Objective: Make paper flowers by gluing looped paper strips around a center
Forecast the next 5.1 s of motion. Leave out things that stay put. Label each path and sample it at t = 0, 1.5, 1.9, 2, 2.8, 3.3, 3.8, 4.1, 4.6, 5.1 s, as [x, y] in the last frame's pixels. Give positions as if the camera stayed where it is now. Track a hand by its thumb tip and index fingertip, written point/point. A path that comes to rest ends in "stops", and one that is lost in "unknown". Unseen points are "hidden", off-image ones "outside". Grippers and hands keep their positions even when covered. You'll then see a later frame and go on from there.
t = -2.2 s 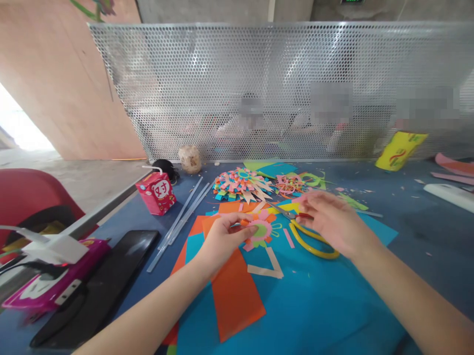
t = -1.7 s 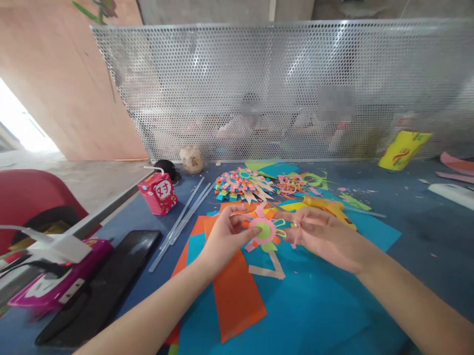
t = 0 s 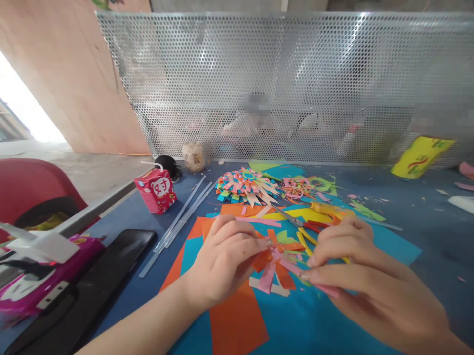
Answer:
paper flower with green and pink center: [277, 257] [277, 257] [276, 255] [276, 255] [286, 260] stops
pink paper strip: [315, 281] [316, 290] [313, 267] [313, 269] [300, 234] [301, 239] [300, 236] [300, 236] [299, 238] [294, 231]
left hand: [260, 250]/[274, 249] [263, 254]/[269, 249] [262, 256]/[271, 239] [263, 256]/[271, 237] [282, 264]/[270, 228] [277, 266]/[271, 230] [279, 266]/[272, 232] [278, 268]/[273, 232] stops
right hand: [325, 275]/[311, 285] [308, 278]/[297, 274] [303, 271]/[296, 258] [304, 267]/[297, 251] [294, 251]/[296, 224] [296, 254]/[294, 227] [302, 240]/[297, 225] [298, 244]/[294, 225] [301, 244]/[288, 228] [303, 239]/[296, 230]

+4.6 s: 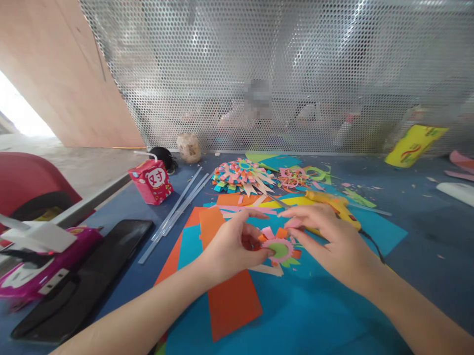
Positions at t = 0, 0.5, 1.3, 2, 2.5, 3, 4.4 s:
paper flower with green and pink center: [278, 248] [278, 246] [277, 248] [272, 237] [269, 236] [270, 238] [275, 241]
pink paper strip: [292, 224] [287, 217] [289, 223] [292, 233] [313, 262] [310, 257] [288, 241]
left hand: [270, 253]/[269, 222] [273, 252]/[269, 221] [272, 252]/[268, 222] [263, 236]/[268, 218] [255, 235]/[259, 234] [253, 234]/[262, 234] [262, 240]/[269, 232]
right hand: [293, 228]/[281, 214] [295, 224]/[288, 215] [293, 225]/[288, 214] [291, 237]/[285, 230] [306, 251]/[297, 254] [308, 249]/[297, 250] [295, 248]/[285, 238]

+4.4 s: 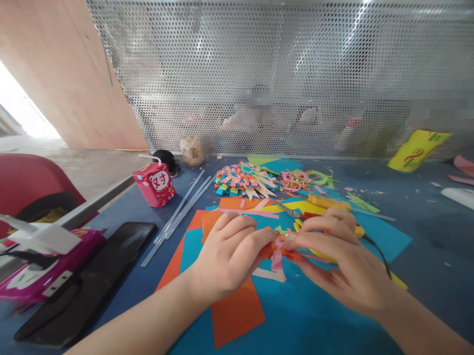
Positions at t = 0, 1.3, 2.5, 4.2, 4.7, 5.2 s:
paper flower with green and pink center: [278, 246] [281, 250] [271, 236] [250, 220] [249, 215] [252, 215]
yellow hot glue gun: [331, 204] [331, 204] [331, 204] hidden [322, 179] [313, 198]
pink paper strip: [292, 247] [292, 224] [290, 245] [270, 235] [266, 229] [273, 228]
left hand: [265, 244]/[273, 236] [275, 252]/[269, 224] [263, 238]/[267, 224] [258, 216]/[243, 205] [252, 214]/[241, 206] [252, 210]/[247, 215]
right hand: [299, 253]/[288, 243] [284, 239]/[286, 207] [292, 245]/[283, 232] unknown

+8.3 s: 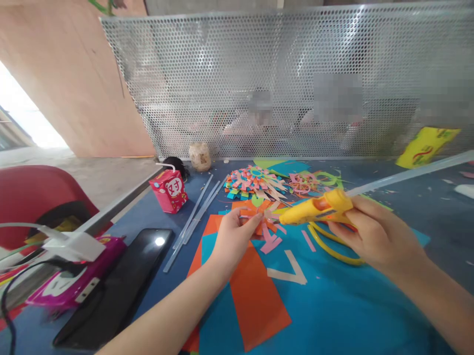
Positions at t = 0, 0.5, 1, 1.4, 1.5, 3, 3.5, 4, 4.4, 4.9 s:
paper flower with green and pink center: [264, 216] [257, 207] [265, 214] [266, 215] [265, 216] [264, 213] [265, 213] [265, 215] [266, 214] [275, 222]
yellow hot glue gun: [320, 208] [336, 188] [330, 195] [325, 200] [323, 200] [339, 205] [350, 204] [359, 203] [362, 201] [367, 212]
pink paper strip: [279, 227] [278, 215] [284, 225] [285, 226] [285, 226] [284, 222] [285, 222] [287, 226] [288, 225] [300, 239]
left hand: [266, 211]/[261, 218] [260, 203]/[252, 207] [266, 210]/[261, 217] [267, 212]/[261, 216] [267, 211]/[261, 216] [266, 209]/[257, 214] [265, 209]/[257, 214] [269, 210]/[260, 216] [270, 211]/[262, 217] [278, 218]/[271, 224]
right hand: [329, 219]/[335, 215] [337, 204]/[353, 192] unknown

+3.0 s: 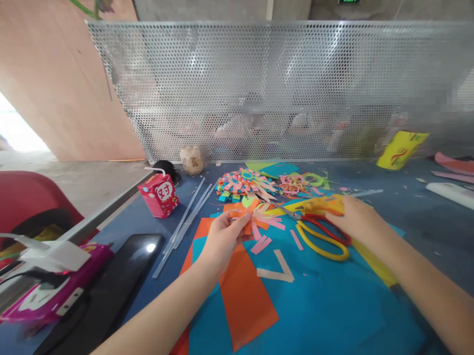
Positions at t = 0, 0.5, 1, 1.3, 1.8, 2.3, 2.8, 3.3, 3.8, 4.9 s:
paper flower with green and pink center: [253, 215] [254, 215] [254, 217] [255, 216] [263, 224] [274, 228] [282, 232] [282, 233] [279, 230] [265, 221]
yellow hot glue gun: [324, 205] [335, 204] [344, 203] [346, 201] [356, 211] stops
pink paper strip: [273, 223] [273, 223] [275, 227] [276, 226] [287, 239] [288, 241] hidden hidden hidden hidden
left hand: [255, 211]/[247, 216] [254, 211]/[247, 216] [258, 212]/[250, 218] [258, 213]/[251, 219] [266, 219]/[260, 225] [272, 226]/[265, 224] [277, 232]/[270, 227] [277, 233]/[269, 227] [275, 231]/[267, 228] [266, 220]/[261, 224]

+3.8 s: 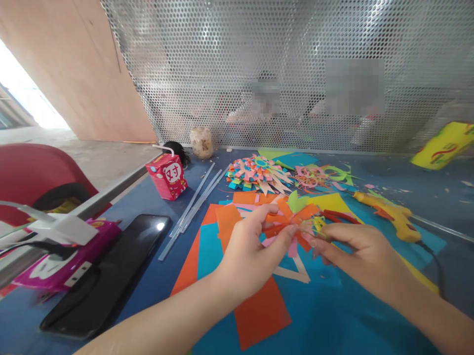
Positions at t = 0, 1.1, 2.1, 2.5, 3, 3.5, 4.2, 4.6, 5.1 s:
paper flower with green and pink center: [298, 225] [283, 214] [293, 222] [294, 224] [296, 223] [279, 215] [281, 232] [289, 240] [298, 237]
left hand: [295, 226]/[286, 222] [285, 213]/[278, 217] [291, 225]/[285, 224] [292, 228]/[289, 226] [293, 228]/[290, 226] [281, 209]/[275, 213] [279, 225]/[286, 219] [276, 226]/[298, 275] [266, 196]/[285, 220]
right hand: [308, 238]/[323, 260] [326, 221]/[330, 238] [300, 234]/[304, 248] [300, 236]/[300, 245] [303, 236]/[305, 247] [316, 225]/[313, 237] [313, 234]/[312, 214] [302, 237]/[299, 237] [312, 229]/[318, 235]

